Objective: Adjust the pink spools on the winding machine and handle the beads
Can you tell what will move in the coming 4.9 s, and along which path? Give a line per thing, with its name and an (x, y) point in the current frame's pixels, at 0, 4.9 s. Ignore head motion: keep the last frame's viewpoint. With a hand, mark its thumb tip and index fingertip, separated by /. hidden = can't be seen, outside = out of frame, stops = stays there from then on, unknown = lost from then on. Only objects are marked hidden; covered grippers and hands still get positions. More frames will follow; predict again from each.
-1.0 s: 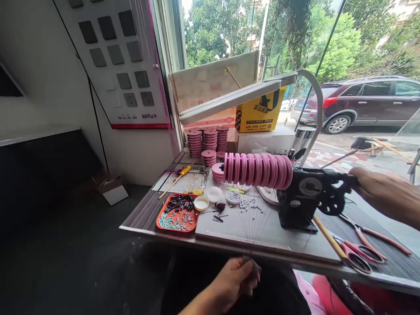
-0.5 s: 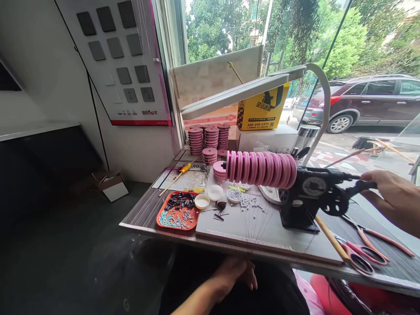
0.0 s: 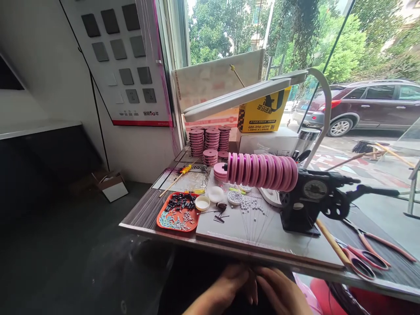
left hand: (249, 264)/(257, 287) (250, 256)/(247, 276)

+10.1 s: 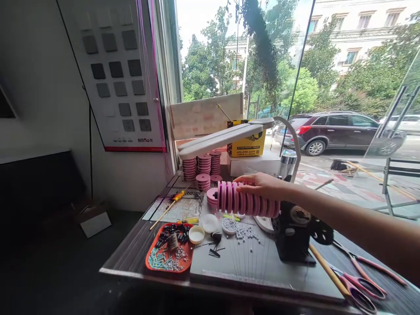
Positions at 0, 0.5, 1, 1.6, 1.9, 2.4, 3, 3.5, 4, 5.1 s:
right hand: (235, 188)/(234, 187) (229, 191)/(239, 189) (230, 193)/(242, 191) (229, 193)/(240, 190) (229, 194)/(242, 192) (228, 188)/(238, 190) (227, 190)/(236, 190) (228, 189)/(237, 192) (228, 189)/(238, 192) (229, 190)/(238, 188)

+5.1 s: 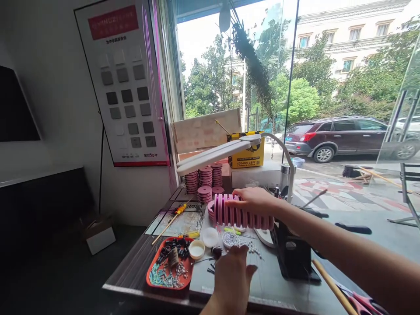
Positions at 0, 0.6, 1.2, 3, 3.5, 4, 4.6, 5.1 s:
left hand: (246, 268)/(248, 253) (279, 244)/(274, 253) (297, 294)/(297, 273) unknown

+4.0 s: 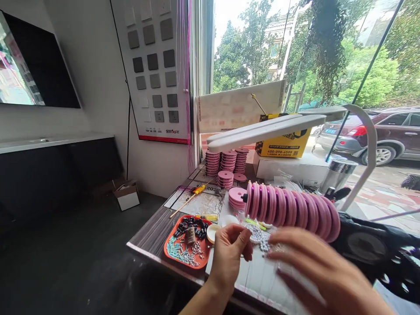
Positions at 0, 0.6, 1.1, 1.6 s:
row of pink spools on a spindle: (291, 210) (285, 214) stops
left hand: (250, 226)/(249, 239) (245, 251)/(254, 256) (244, 220)/(241, 214) (250, 223)/(245, 223)
right hand: (269, 239)/(255, 230) (255, 189)/(252, 186) (261, 185)/(254, 184) (256, 187)/(253, 187)

